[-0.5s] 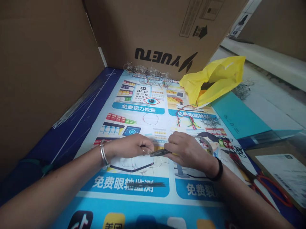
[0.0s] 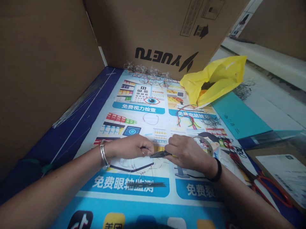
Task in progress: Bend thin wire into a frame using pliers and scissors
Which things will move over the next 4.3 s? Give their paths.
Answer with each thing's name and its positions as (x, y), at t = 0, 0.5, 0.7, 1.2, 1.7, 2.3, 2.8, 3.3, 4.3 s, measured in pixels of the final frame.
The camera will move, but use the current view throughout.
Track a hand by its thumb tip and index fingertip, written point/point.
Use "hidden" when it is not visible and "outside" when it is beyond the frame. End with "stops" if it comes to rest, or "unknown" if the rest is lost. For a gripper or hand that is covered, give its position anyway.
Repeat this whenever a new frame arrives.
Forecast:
yellow-handled needle-nose pliers: (165, 153) (168, 152) (166, 153) (165, 154) (165, 154) (165, 153) (165, 153) (175, 142) (168, 139)
thin bent wire frame: (147, 162) (148, 161) (148, 162) (148, 162) (148, 162) (148, 162) (148, 162) (149, 159) (144, 147)
left hand: (150, 154)/(149, 160) (151, 153)/(151, 159) (152, 153)/(151, 159) (149, 152)/(147, 157) (149, 151)/(147, 156) (148, 151)/(147, 157) (148, 151)/(149, 157) (154, 147)/(152, 153) (144, 134)/(145, 136)
right hand: (165, 155)/(170, 154) (168, 156)/(172, 153) (166, 155)/(171, 153) (171, 151)/(173, 155) (170, 151)/(172, 155) (169, 152)/(172, 155) (168, 151)/(172, 154) (176, 142)/(180, 142) (169, 143)/(166, 136)

